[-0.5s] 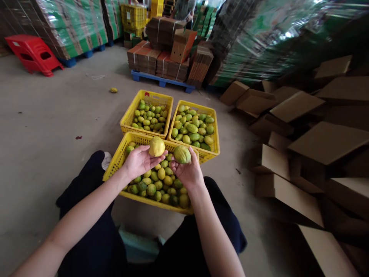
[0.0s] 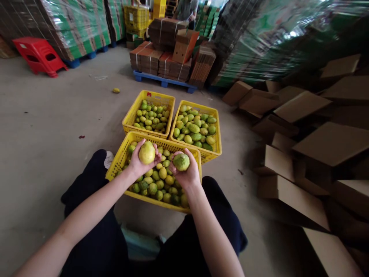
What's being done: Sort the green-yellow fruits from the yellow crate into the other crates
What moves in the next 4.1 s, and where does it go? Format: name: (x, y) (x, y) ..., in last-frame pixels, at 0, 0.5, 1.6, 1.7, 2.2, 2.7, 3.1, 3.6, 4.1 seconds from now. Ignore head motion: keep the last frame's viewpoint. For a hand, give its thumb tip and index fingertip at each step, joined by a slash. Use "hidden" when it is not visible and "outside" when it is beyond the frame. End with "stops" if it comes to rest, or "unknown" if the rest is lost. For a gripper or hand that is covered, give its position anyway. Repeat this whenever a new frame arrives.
wrinkled green lemon: (182, 162) (157, 155) (145, 151) (146, 149) (149, 150) (146, 155) (149, 152) stops
yellow-green lemon: (146, 152) (152, 164) (161, 157) (164, 157) (173, 157) (167, 157) (173, 153) (174, 159) (173, 160)
right hand: (184, 147)/(177, 155) (141, 170)/(148, 156) (164, 154)/(164, 153) (166, 152)/(164, 154) (176, 147)/(169, 151) (165, 161)/(168, 149) (178, 147)/(174, 148) (178, 147)/(170, 149) (176, 149)/(169, 151)

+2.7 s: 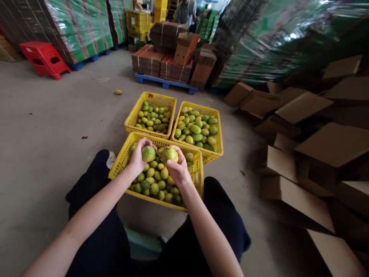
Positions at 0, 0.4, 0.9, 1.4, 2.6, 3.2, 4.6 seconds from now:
wrinkled green lemon: (148, 154) (152, 151) (151, 150) (153, 149) (159, 146) (162, 146) (166, 153)
yellow-green lemon: (170, 156) (175, 153) (176, 158) (175, 160) (176, 152) (177, 151) (182, 157)
left hand: (145, 138)/(147, 142) (152, 141)/(156, 143) (151, 139)/(157, 145) (150, 144)/(160, 145) (165, 156)/(159, 139) (165, 157)/(161, 139) (169, 164)/(166, 146)
right hand: (168, 159)/(170, 148) (179, 146)/(175, 147) (179, 146)/(172, 149) (178, 149)/(171, 150) (170, 156)/(180, 145) (171, 156)/(178, 146) (176, 160)/(183, 148)

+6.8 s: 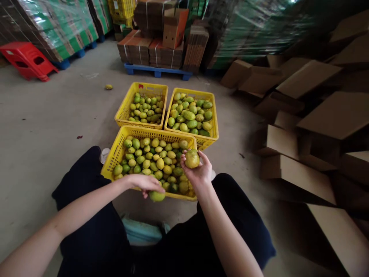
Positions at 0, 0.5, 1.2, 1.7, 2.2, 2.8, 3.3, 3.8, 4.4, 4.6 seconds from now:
yellow-green lemon: (192, 159) (188, 161) (166, 184) hidden hidden hidden hidden hidden hidden hidden
smooth yellow lemon: hidden hidden hidden hidden hidden hidden hidden (151, 179) (148, 171) (148, 168)
left hand: (163, 181)/(159, 184) (142, 153)/(144, 153) unknown
right hand: (197, 151)/(193, 149) (190, 154)/(188, 153) (157, 165)/(162, 166) (191, 142)/(189, 142) (177, 175)/(177, 169) (183, 178)/(184, 172) (180, 181)/(180, 172) (180, 180)/(180, 173) (175, 178)/(175, 171) (176, 177)/(176, 170)

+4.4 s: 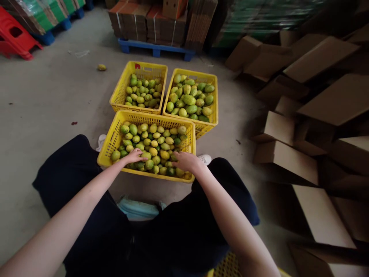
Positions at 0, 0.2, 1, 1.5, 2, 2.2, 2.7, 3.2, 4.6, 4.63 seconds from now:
smooth yellow lemon: (146, 156) (147, 154) (151, 139) (138, 118) (138, 125) (139, 126) (138, 129) (141, 126) (142, 118) (143, 117)
round green lemon: hidden hidden (167, 127) (156, 123) (153, 127) (152, 129) (154, 131) (157, 126) (161, 118) (161, 116)
left hand: (149, 159)/(144, 157) (150, 153)/(145, 156) (152, 144)/(158, 134) (136, 117)/(147, 116) (136, 117)/(143, 117) (137, 117)/(145, 120) (139, 125)/(144, 122) (137, 121)/(144, 117) (144, 129)/(140, 110) (144, 127)/(141, 110)
right hand: (173, 162)/(173, 156) (173, 161)/(174, 155) (161, 131)/(164, 132) (148, 131)/(156, 117) (146, 135)/(157, 126) (150, 127)/(152, 130) (151, 128)/(151, 128) (159, 123)/(162, 123) (153, 127)/(166, 111) (155, 125)/(167, 111)

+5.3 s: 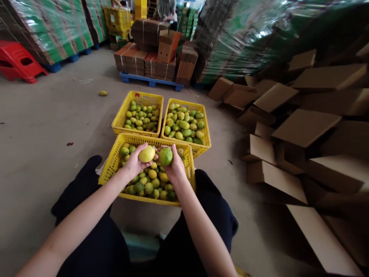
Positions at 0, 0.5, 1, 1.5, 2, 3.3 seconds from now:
smooth yellow lemon: (146, 154) (145, 160) (144, 150) (147, 153) (153, 142) (146, 167)
round green lemon: (165, 156) (165, 159) (168, 152) (164, 156) (170, 146) (187, 157)
left hand: (149, 144)/(155, 147) (146, 146)/(147, 153) (139, 145)/(145, 142) (142, 146)/(154, 152) (154, 147)/(150, 134) (151, 176)/(151, 164)
right hand: (172, 142)/(163, 148) (177, 144)/(164, 153) (170, 144)/(168, 145) (166, 146)/(159, 151) (163, 151)/(173, 140) (188, 147)/(184, 147)

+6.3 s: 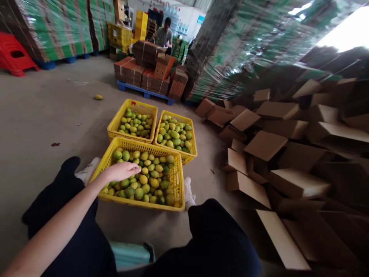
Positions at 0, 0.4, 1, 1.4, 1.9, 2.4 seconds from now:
large pale green lemon: hidden hidden hidden (152, 160) (123, 149) (135, 152)
left hand: (142, 170)/(138, 175) (138, 172)/(136, 169) (135, 168)/(135, 159) (159, 166)/(156, 160) (130, 149)/(129, 148) (138, 162)/(139, 147)

